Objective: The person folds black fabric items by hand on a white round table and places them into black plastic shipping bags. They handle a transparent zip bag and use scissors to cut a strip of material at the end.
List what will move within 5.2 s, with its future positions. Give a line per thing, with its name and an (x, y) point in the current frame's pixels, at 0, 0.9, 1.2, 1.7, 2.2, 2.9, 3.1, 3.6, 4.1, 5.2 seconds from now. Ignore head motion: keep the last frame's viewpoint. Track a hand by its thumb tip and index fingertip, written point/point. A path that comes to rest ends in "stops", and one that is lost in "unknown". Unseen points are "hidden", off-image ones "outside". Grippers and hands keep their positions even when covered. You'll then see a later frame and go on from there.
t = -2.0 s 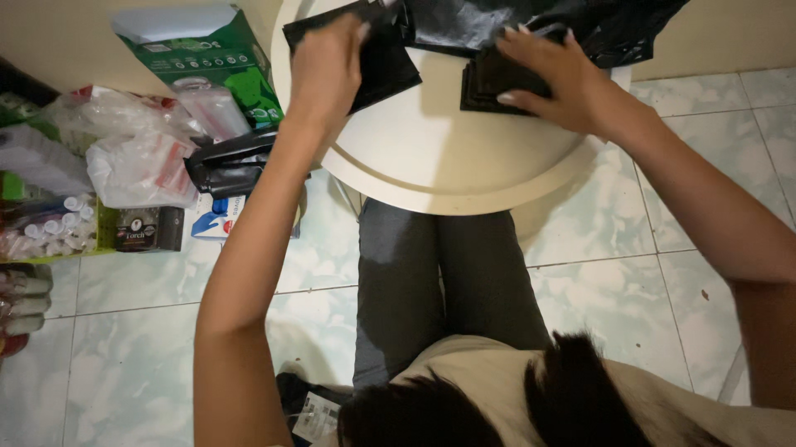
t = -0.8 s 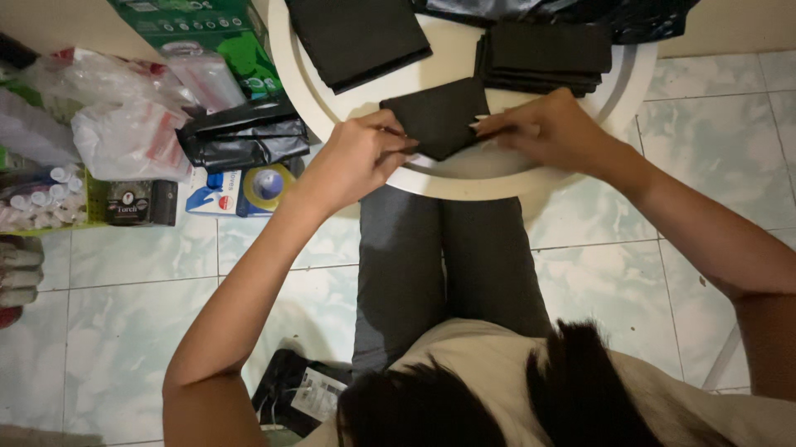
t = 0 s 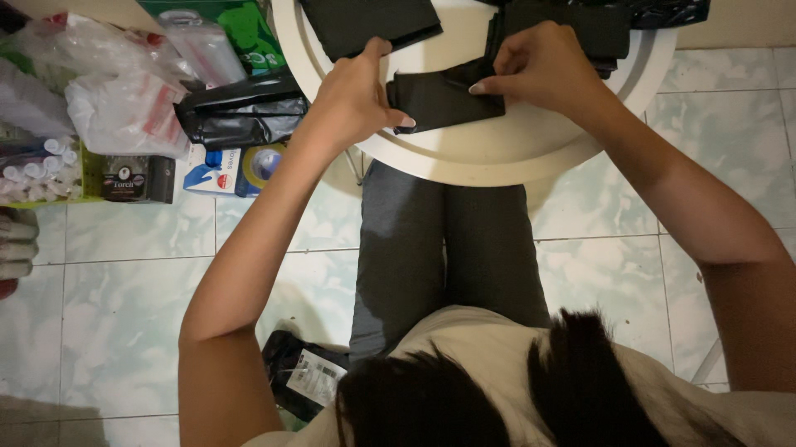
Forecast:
black fabric sheet: (445, 97) (447, 96) (443, 88) (513, 72) (530, 83) (523, 90) (505, 102) (527, 127) outside hidden
black fabric sheet: (369, 20) (369, 20) (369, 20) (369, 20) (369, 20) (369, 20) (369, 20) (369, 20) outside (464, 27)
left hand: (410, 128)/(390, 53) (475, 154)/(436, 98) (411, 106)/(415, 117) (457, 13)/(446, 29) (482, 45)/(451, 49) (482, 48)/(470, 52) (477, 41)/(476, 55) (529, 60)/(502, 62) (426, 17)/(418, 20) outside
right hand: (475, 91)/(501, 81) (471, 131)/(445, 90) (495, 91)/(452, 76) (560, 56)/(526, 39) (566, 70)/(533, 48) (561, 85)/(530, 63) (549, 110)/(523, 99) (529, 122)/(546, 132) outside (508, 32)/outside

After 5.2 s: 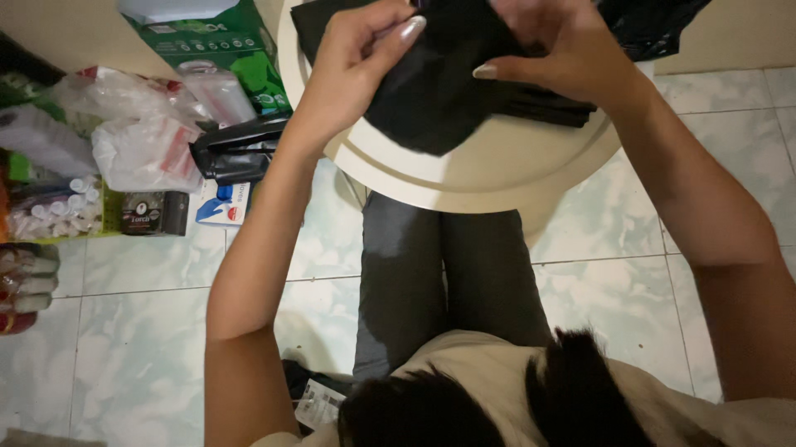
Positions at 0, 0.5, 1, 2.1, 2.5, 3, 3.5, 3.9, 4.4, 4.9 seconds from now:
black fabric sheet: (435, 77) (430, 113) (428, 120) (434, 117) (418, 114) (430, 114) (489, 108) (546, 69) (557, 56) (557, 56)
black fabric sheet: hidden (347, 45) (347, 45) (347, 45) (347, 45) (347, 45) (347, 45) (347, 45) (359, 21) hidden
left hand: (417, 21)/(396, 53) (403, 153)/(410, 134) (387, 149)/(396, 153) (399, 135)/(399, 78) (467, 171)/(442, 105) (458, 173)/(409, 95) (399, 115)/(396, 108) (392, 63)/(377, 57) (365, 56)/(371, 59) (434, 14)/(424, 42)
right hand: (481, 76)/(478, 31) (474, 139)/(464, 134) (486, 158)/(477, 149) (470, 104)/(479, 89) (452, 157)/(436, 95) (458, 134)/(432, 105) (538, 116)/(505, 110) (568, 103)/(531, 59) (532, 113)/(505, 65) (500, 79)/outside

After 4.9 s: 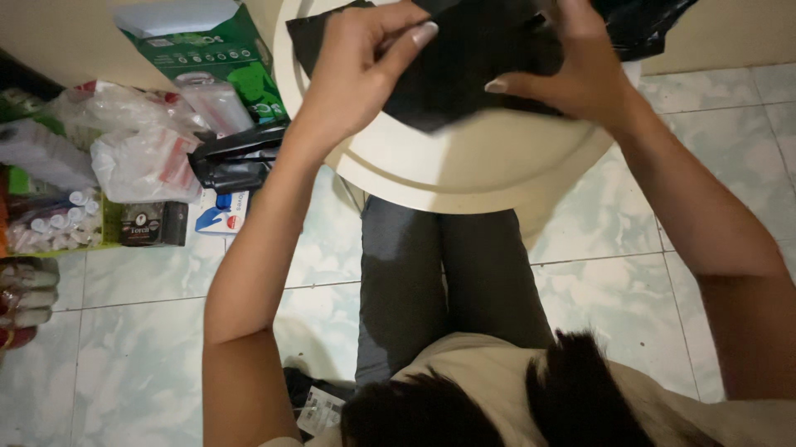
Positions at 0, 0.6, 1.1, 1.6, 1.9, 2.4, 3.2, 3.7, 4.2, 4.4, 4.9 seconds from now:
black fabric sheet: (460, 65) (433, 92) (420, 114) (421, 116) (417, 121) (422, 122) (436, 116) (491, 162) (542, 59) (540, 68) (544, 66)
left hand: (426, 25)/(418, 51) (396, 100)/(415, 91) (397, 147)/(389, 151) (397, 113)/(361, 141) (390, 122)/(366, 139) (466, 181)/(435, 114) (411, 134)/(416, 123) (444, 136)/(433, 158) (399, 83)/(383, 51) (391, 85)/(382, 52) (393, 68)/(380, 71)
right hand: (492, 85)/(508, 3) (504, 95)/(486, 98) (478, 139)/(474, 132) (458, 119)/(467, 95) (454, 120)/(469, 94) (460, 121)/(465, 85) (471, 120)/(432, 88) (513, 148)/(473, 143) (607, 76)/(547, 23) (586, 95)/(528, 52) (533, 102)/(518, 43)

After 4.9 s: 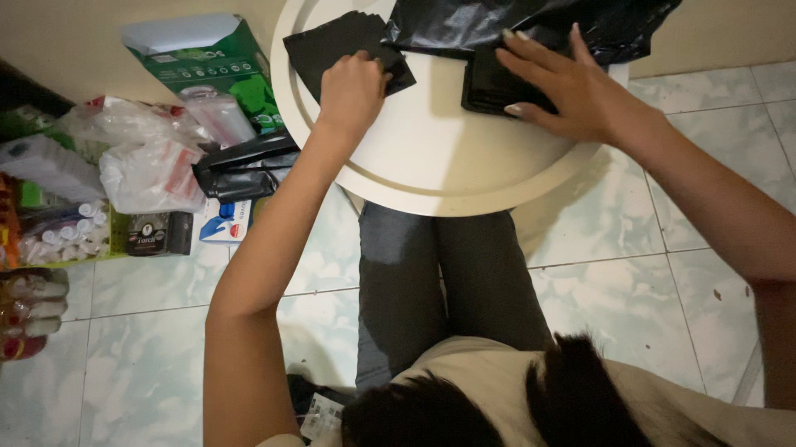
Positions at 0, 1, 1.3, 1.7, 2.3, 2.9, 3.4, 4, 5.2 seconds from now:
black fabric sheet: (345, 48) (431, 109) (423, 130) (424, 127) (419, 133) (415, 139) (409, 136) (442, 144) hidden
left hand: (384, 77)/(371, 81) (381, 112)/(399, 107) (376, 142)/(386, 144) (390, 135)/(364, 153) (385, 144)/(374, 144) (470, 194)/(399, 133) (426, 176)/(391, 132) (423, 110)/(421, 127) (386, 104)/(377, 64)
right hand: (516, 107)/(500, 50) (474, 117)/(458, 109) (475, 153)/(464, 148) (458, 124)/(481, 130) (453, 129)/(464, 120) (444, 130)/(463, 124) (430, 156)/(396, 135) (439, 131)/(427, 111) unknown

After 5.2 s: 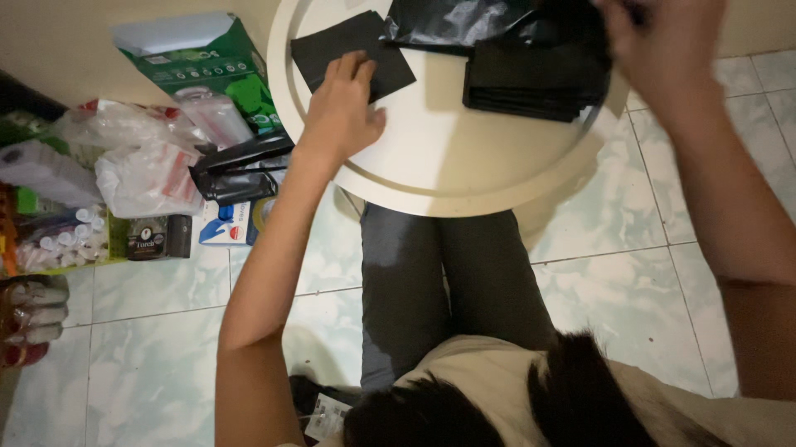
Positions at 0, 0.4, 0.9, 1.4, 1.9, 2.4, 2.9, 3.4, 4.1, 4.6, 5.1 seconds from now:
black fabric sheet: hidden (528, 66) (545, 61) stops
black fabric sheet: (351, 47) (354, 49) (404, 94) (391, 118) (380, 111) (372, 108) (385, 90) (403, 130) (408, 120) stops
left hand: (384, 105)/(374, 64) (350, 95)/(362, 74) (382, 116)/(395, 119) (366, 118)/(365, 115) (331, 92)/(346, 105) (376, 79)/(384, 82) (363, 101)/(377, 105) (374, 155)/(386, 156) (370, 118)/(366, 111) (398, 131)/(378, 81) (449, 171)/(427, 109)

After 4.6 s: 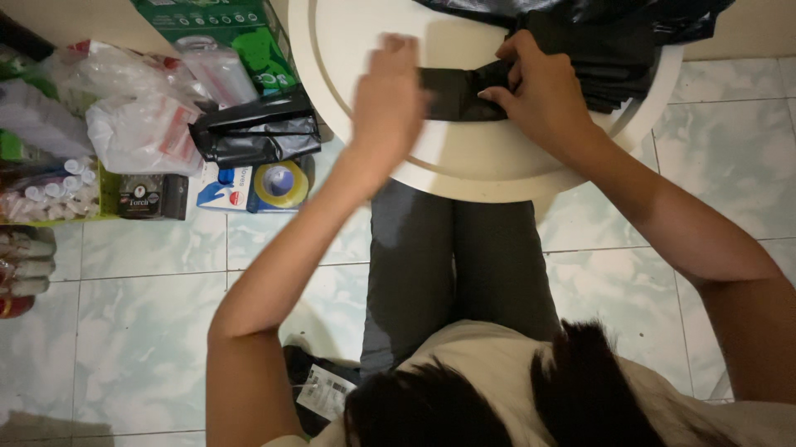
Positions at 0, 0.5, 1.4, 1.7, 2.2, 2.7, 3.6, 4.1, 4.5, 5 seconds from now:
black fabric sheet: (458, 94) (457, 89) (584, 136) (592, 148) (592, 138) (578, 50) hidden hidden hidden hidden
stack of folded black fabric: (593, 62) (593, 62) (593, 62) (593, 62) (593, 62) (577, 64) (555, 50) (565, 39) (538, 35) (575, 25)
left hand: (429, 104)/(415, 46) (481, 153)/(463, 82) (571, 98)/(548, 71) (597, 107)/(574, 95) (595, 24)/(569, 21) (541, 95)/(564, 47) (521, 65)/(537, 31) (523, 48)/outside (517, 52)/outside outside
right hand: (484, 95)/(502, 59) (493, 121)/(461, 70) (570, 120)/(545, 103) (575, 127)/(567, 137) (610, 124)/(597, 142) (581, 73)/(582, 20) (572, 82)/(568, 37) (582, 65)/outside (561, 67)/(551, 12) (547, 44)/(567, 2)

